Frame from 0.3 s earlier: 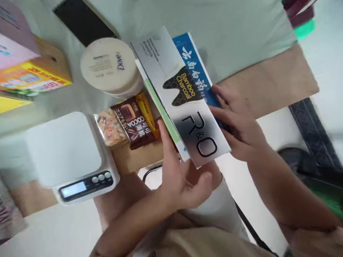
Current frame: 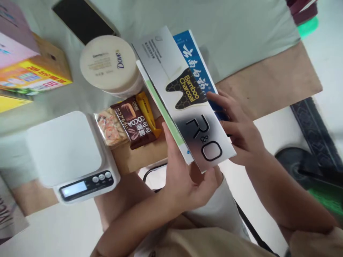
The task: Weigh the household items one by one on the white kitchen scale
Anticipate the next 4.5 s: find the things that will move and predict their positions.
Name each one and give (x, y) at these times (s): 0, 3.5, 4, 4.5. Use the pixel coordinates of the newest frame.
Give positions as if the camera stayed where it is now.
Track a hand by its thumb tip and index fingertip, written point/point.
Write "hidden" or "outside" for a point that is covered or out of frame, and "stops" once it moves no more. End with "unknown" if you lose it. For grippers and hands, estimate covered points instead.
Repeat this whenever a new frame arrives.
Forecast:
silver R&O toothpaste box: (185, 98) (190, 110) stops
white Su-per Meal box: hidden outside outside (33, 158)

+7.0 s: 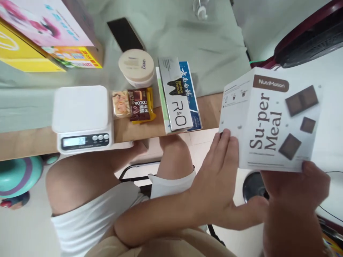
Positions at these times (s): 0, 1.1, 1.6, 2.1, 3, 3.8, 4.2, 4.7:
white Su-per Meal box: (276, 120) (220, 101) stops
pink cartoon girl box: (51, 21) (51, 21) (51, 21) (51, 21) outside outside outside outside
left hand: (279, 229)/(234, 137) (243, 177)/(241, 172) (59, 247)/(37, 250) outside outside outside outside outside

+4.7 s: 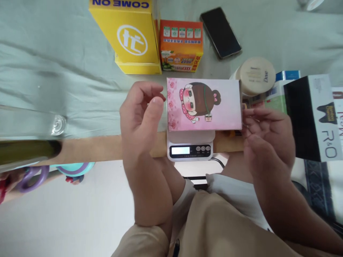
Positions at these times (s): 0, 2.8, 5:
silver R&O toothpaste box: (317, 118) (317, 118) (324, 111)
pink cartoon girl box: (204, 105) outside outside
left hand: (164, 96)/(163, 94) outside (325, 138)/(300, 96)
right hand: (239, 134)/(251, 116) outside outside

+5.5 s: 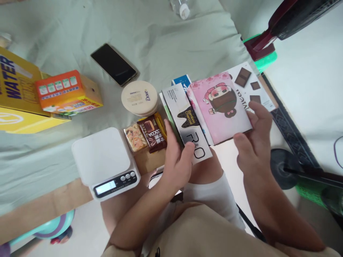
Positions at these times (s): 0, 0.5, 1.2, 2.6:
silver R&O toothpaste box: (186, 121) (188, 122) (187, 121) (184, 131)
left hand: (190, 140)/(164, 115) (191, 142)/(168, 117) (185, 140)/(169, 113) (62, 181)/(73, 173)
right hand: (229, 136)/(248, 102) (233, 127)/(238, 104) unknown

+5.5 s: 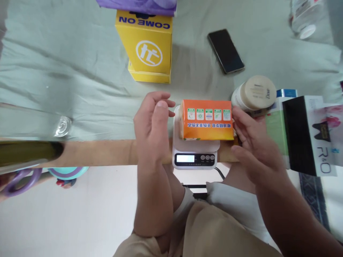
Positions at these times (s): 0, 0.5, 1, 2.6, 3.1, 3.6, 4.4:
orange soap box: (207, 120) (207, 120) (208, 119) outside (325, 85) (323, 84) (317, 90)
left hand: (164, 96)/(174, 102) (177, 94)/(181, 105) (193, 108)/(192, 104) outside (303, 79)/(305, 79) (301, 79)/(303, 83) outside

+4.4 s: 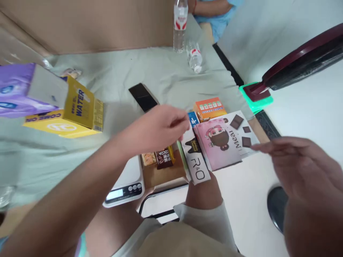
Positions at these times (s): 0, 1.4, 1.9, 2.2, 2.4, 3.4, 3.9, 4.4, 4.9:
purple tissue pack: (29, 89) (34, 100) (96, 159) (104, 172) (104, 172) (104, 172) (109, 170) (134, 201) (243, 148)
right hand: (286, 153)/(273, 142) (66, 134)/(55, 102) (115, 189)/(112, 166) (142, 189)/(137, 174) (146, 188)/(139, 177) unknown

